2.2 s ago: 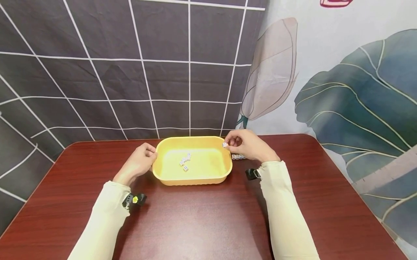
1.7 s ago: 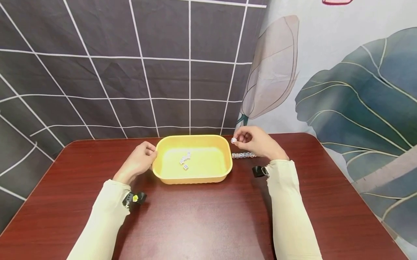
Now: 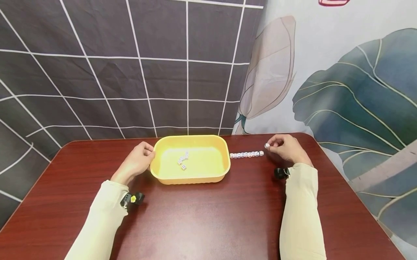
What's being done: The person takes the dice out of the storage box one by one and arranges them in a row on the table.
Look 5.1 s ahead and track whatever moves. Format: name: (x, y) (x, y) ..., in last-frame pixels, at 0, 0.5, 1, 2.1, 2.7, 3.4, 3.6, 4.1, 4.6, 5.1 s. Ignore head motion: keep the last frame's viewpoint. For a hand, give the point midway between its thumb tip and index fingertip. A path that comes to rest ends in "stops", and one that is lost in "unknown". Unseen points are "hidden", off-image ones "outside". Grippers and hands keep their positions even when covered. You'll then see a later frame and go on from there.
right hand: (272, 148) (270, 154) (269, 154) (247, 138) (223, 142) (196, 159) (191, 164) (188, 168) (188, 170) (192, 164)

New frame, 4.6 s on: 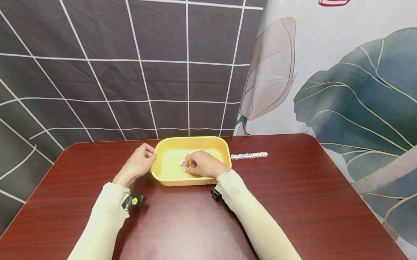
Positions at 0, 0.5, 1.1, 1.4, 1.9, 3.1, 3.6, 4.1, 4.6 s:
small white die: (186, 169) (189, 164) (201, 155) (208, 151) (216, 147) (243, 140) (255, 140) (266, 140) (271, 148)
right hand: (189, 171) (193, 166) (205, 158) (211, 155) (221, 150) (247, 143) (260, 142) (272, 142) (276, 149)

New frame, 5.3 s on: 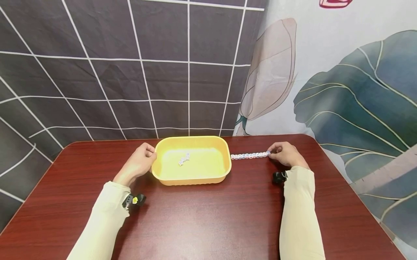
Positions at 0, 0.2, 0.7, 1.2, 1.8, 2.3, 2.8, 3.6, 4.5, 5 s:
small white die: (188, 155) (188, 155) (188, 155) (188, 155) (188, 155) (188, 155) (188, 155) (188, 155) (195, 160) (198, 163)
right hand: (273, 155) (272, 154) (267, 145) (255, 140) (236, 139) (220, 141) (202, 151) (194, 161) (198, 162) (201, 165)

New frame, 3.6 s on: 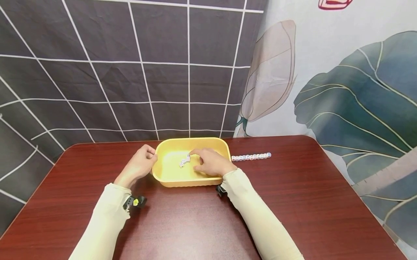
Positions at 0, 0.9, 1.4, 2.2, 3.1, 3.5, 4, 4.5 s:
small white die: (189, 156) (196, 161) (198, 164) (204, 156) (215, 148) (223, 145) (233, 143) (243, 142)
right hand: (194, 163) (198, 164) (202, 166) (207, 159) (219, 150) (227, 147) (236, 145) (247, 144)

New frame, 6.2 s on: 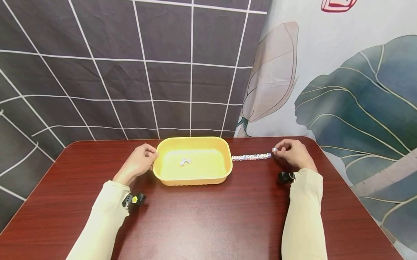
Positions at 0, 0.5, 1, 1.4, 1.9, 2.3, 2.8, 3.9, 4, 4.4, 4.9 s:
right hand: (278, 152) (278, 156) (277, 156) (278, 151) (269, 144) (261, 140) (248, 137) (229, 138) (228, 138) (223, 139) (220, 141)

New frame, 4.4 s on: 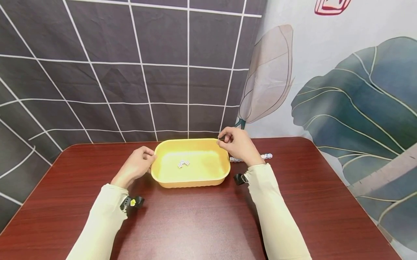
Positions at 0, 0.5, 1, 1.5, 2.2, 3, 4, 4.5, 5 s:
small white die: (187, 163) (187, 163) (187, 163) (187, 163) (187, 163) (187, 163) (191, 163) (197, 157) (204, 152)
right hand: (221, 141) (217, 143) (213, 145) (209, 148) (197, 158) (190, 166) (194, 166) (201, 160) (208, 155)

